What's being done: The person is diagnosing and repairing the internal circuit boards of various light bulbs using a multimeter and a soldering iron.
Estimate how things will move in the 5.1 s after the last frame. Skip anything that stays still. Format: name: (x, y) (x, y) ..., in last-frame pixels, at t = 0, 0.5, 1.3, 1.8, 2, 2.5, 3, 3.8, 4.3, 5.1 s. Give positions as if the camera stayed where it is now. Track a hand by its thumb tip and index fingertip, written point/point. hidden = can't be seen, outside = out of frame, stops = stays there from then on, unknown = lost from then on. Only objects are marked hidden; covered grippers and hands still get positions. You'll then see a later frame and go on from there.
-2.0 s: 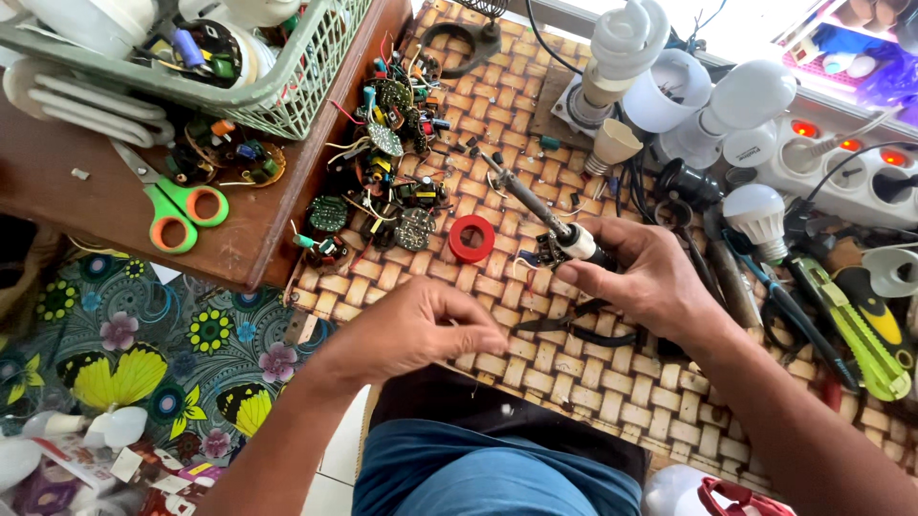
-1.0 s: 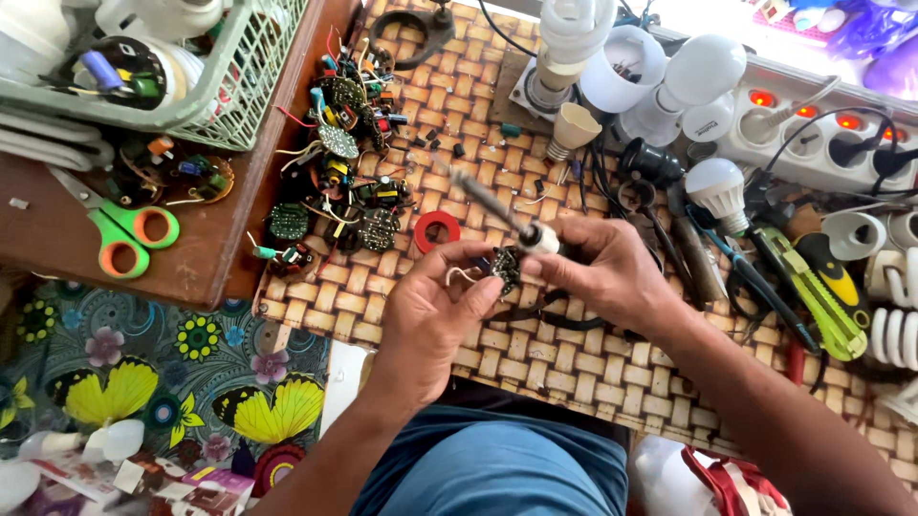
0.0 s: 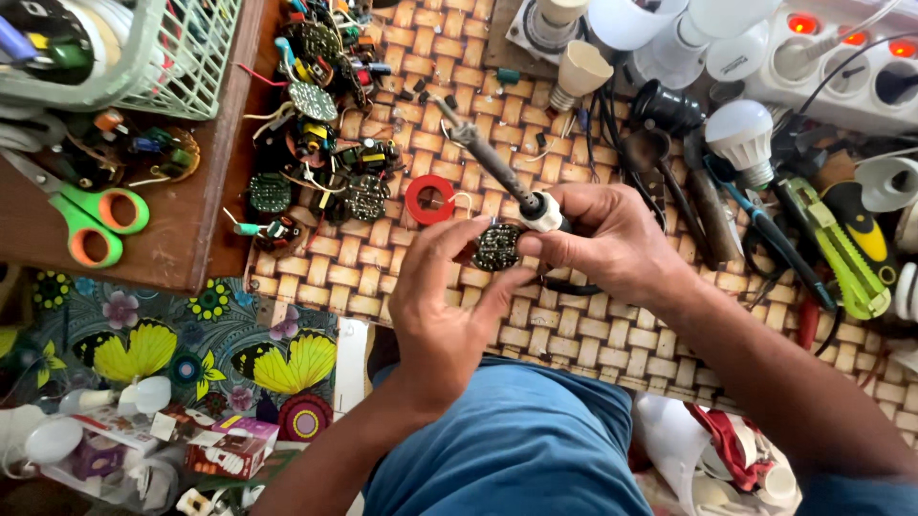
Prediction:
soldering iron: (541, 212) (553, 191) (573, 203) (570, 204) (570, 206) (568, 206) (566, 206) (568, 200) (474, 71) (425, 57)
small round circuit board with wire: (496, 247) (413, 228) (388, 224) (393, 223) (393, 224) (393, 223) (395, 221) (379, 221) (376, 233) (425, 242)
left hand: (532, 271)/(482, 221) (426, 245)/(399, 206) (393, 242)/(375, 195) (396, 243)/(384, 195) (397, 244)/(384, 196) (397, 241)/(387, 194) (398, 237)/(387, 192) (385, 242)/(368, 198) (388, 252)/(366, 205) (431, 261)/(417, 216)
right hand: (521, 245)/(530, 236) (551, 213)/(549, 175) (554, 220)/(581, 189) (552, 222)/(578, 191) (554, 222)/(577, 189) (554, 224)/(578, 192) (550, 225)/(578, 190) (548, 218)/(577, 188) (489, 111)/(490, 56) (456, 120)/(429, 60)

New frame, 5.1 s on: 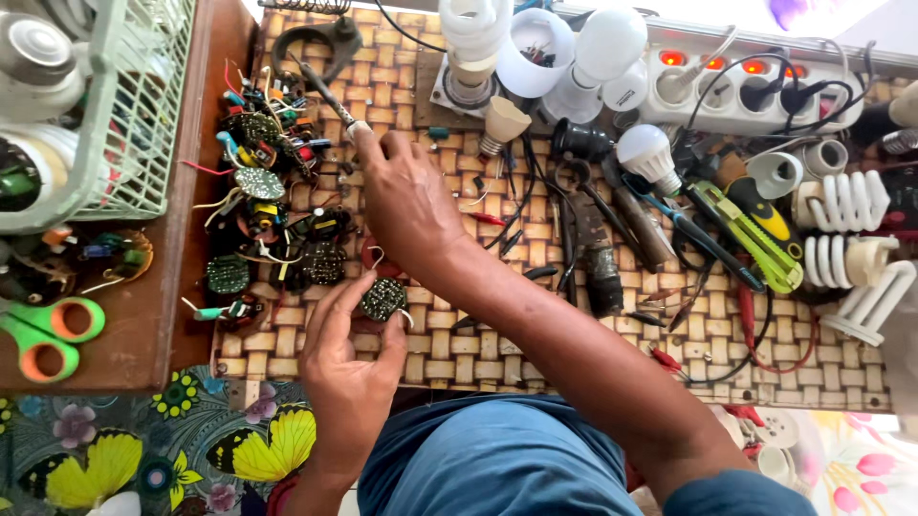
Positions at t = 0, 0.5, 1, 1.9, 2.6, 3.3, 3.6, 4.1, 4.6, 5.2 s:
small round circuit board with wire: (383, 298) (421, 267) (440, 247) (523, 221) (447, 241) (428, 266) (436, 279) (463, 330) (448, 300) (450, 296)
beige bulb base housing: (503, 123) (501, 122) (569, 122) (702, 112) (714, 143) stops
tiny reddish electronic component: hidden hidden hidden hidden hidden hidden (482, 179) (516, 305) (503, 316) (492, 313)
left hand: (392, 315)/(371, 275) (435, 284)/(415, 242) (451, 260)/(433, 216) (537, 234)/(531, 189) (465, 252)/(449, 211) (448, 281)/(427, 241) (452, 292)/(431, 255) (476, 345)/(460, 302) (459, 310)/(449, 280) (499, 332)/(489, 310)
right hand: (396, 181)/(362, 134) (514, 142)/(523, 118) (575, 143)/(578, 133) (706, 129)/(707, 126) (745, 148)/(757, 130) (493, 158)/(489, 170) (482, 183)/(478, 176) (529, 304)/(514, 287) (514, 317)/(503, 307) (498, 318)/(492, 308)

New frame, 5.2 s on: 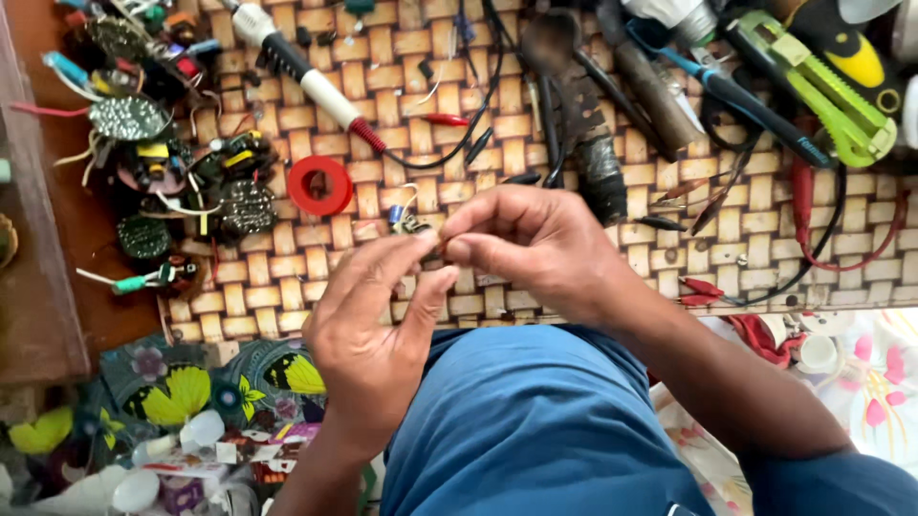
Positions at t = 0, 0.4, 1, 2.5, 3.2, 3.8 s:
black-handled pliers: (512, 186) (512, 186) (468, 234) (512, 186) (466, 259) (453, 271)
tiny reddish electronic component: (440, 245) (447, 259) (387, 245) (416, 235) (395, 262) (388, 280)
left hand: (445, 270)/(430, 244) (438, 267)/(425, 252) (368, 256)/(368, 248) (410, 251)/(410, 228) (390, 276)/(386, 260) (385, 299)/(378, 282)
right hand: (454, 249)/(446, 236) (447, 262)/(444, 256) (468, 260)/(483, 230) (522, 243)/(545, 233) (464, 277)/(487, 278) (442, 286)/(466, 285)

